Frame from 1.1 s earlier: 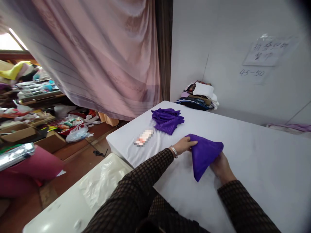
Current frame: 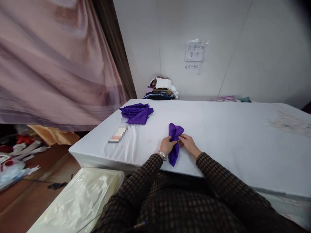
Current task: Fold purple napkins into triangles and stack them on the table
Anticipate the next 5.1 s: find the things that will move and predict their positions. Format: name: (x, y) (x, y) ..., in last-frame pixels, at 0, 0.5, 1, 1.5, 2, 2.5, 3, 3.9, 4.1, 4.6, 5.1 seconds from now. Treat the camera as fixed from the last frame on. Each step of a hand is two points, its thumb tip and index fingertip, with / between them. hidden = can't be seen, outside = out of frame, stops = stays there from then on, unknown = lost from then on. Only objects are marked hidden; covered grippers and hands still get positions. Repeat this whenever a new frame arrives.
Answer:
purple cloth napkin: (174, 142) (180, 132) (177, 145) (179, 132) (181, 134) (179, 136) (179, 114) (181, 135) (181, 134) (180, 138) (179, 128)
left hand: (177, 141)/(176, 141) (162, 133)/(159, 135) (163, 137)/(159, 142) (156, 133)/(155, 139) (154, 134)/(153, 138) (156, 136)/(152, 142) (145, 125)/(147, 129) (152, 142)/(152, 144) (151, 140)/(151, 142) (148, 132)/(149, 134) unknown
right hand: (177, 137)/(177, 137) (200, 137)/(201, 140) (192, 135)/(192, 134) (203, 120)/(203, 122) (213, 133)/(212, 131) (196, 124)/(196, 123) (215, 98)/(214, 95) (208, 144)/(207, 145) (210, 141)/(208, 142) (216, 128)/(215, 130) (196, 102)/(196, 99)

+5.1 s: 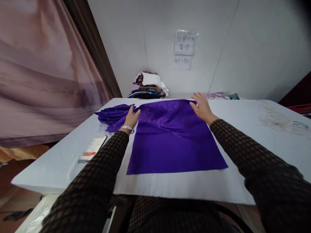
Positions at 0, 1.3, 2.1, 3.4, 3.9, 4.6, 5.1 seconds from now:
purple cloth napkin: (172, 135) (174, 142) (184, 138) (172, 144) (187, 142) (201, 144) (199, 151)
right hand: (192, 104)/(191, 99) (220, 146)/(213, 142) (186, 175)/(177, 163) (218, 143)/(218, 138) (224, 120)/(227, 115) (219, 143)/(214, 139) (212, 154)/(212, 143)

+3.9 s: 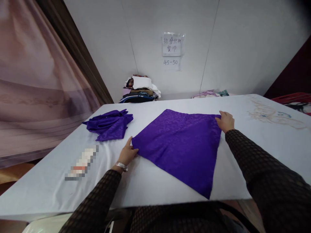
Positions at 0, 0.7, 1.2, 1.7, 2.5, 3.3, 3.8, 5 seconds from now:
purple cloth napkin: (182, 144) (195, 144) (195, 151) (191, 150) (151, 162) (150, 163) (159, 142) (167, 152)
left hand: (137, 149)/(131, 137) (192, 157)/(205, 148) (190, 177)/(195, 162) (170, 148)/(170, 146) (181, 172)/(179, 179) (115, 172)/(117, 172) (124, 122)/(124, 122) unknown
right hand: (216, 117)/(218, 112) (213, 141)/(209, 137) (208, 152)/(207, 142) (205, 152)/(205, 144) (177, 137)/(174, 134) (163, 156)/(154, 145) (180, 118)/(181, 119) (220, 162)/(215, 164)

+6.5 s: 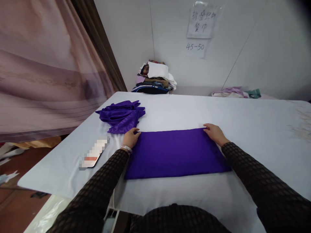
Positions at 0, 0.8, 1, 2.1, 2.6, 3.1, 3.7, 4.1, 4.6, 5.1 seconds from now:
purple cloth napkin: (175, 153) (171, 153) (172, 153) (171, 153) (171, 154) (172, 152) (177, 165) stops
left hand: (140, 132)/(140, 130) (136, 136)/(135, 131) (136, 135)/(135, 130) (137, 140)/(134, 134) (136, 140)/(134, 134) (143, 144)/(141, 137) (168, 172)/(168, 157) (168, 172)/(168, 157) (182, 171)/(177, 155) (138, 162)/(132, 151)
right hand: (205, 129)/(203, 126) (206, 132)/(204, 127) (208, 134)/(206, 128) (207, 134)/(207, 126) (209, 135)/(209, 128) (202, 140)/(200, 132) (179, 179)/(180, 158) (217, 176)/(220, 158) (174, 180)/(173, 160) (173, 182)/(173, 161)

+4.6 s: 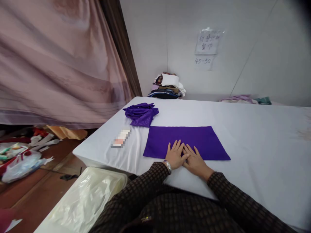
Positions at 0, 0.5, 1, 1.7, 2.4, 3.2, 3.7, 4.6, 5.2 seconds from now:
left hand: (187, 154)/(183, 143) (152, 145)/(148, 138) (160, 134)/(154, 129) (163, 141)/(159, 133) (167, 133)/(164, 127) (170, 136)/(167, 129) (170, 137)/(168, 129) (165, 140)/(162, 132) unknown
right hand: (181, 161)/(180, 147) (180, 162)/(180, 148) (180, 162)/(180, 148) (180, 139)/(182, 131) (182, 133)/(185, 127) (178, 139)/(180, 131) (200, 139)/(204, 132) (183, 145)/(185, 135) (205, 133)/(210, 128)

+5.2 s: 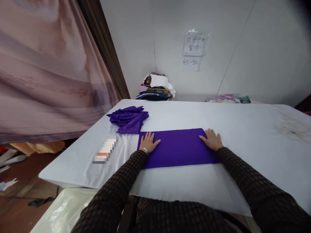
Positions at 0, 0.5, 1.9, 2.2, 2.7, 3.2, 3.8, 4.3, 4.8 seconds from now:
right hand: (198, 136)/(203, 131) (181, 138)/(183, 131) (177, 156)/(180, 145) (198, 157)/(201, 146) (181, 140)/(183, 133) (186, 138)/(188, 131) (195, 141)/(198, 134) (203, 149)/(203, 142) (206, 138)/(205, 135)

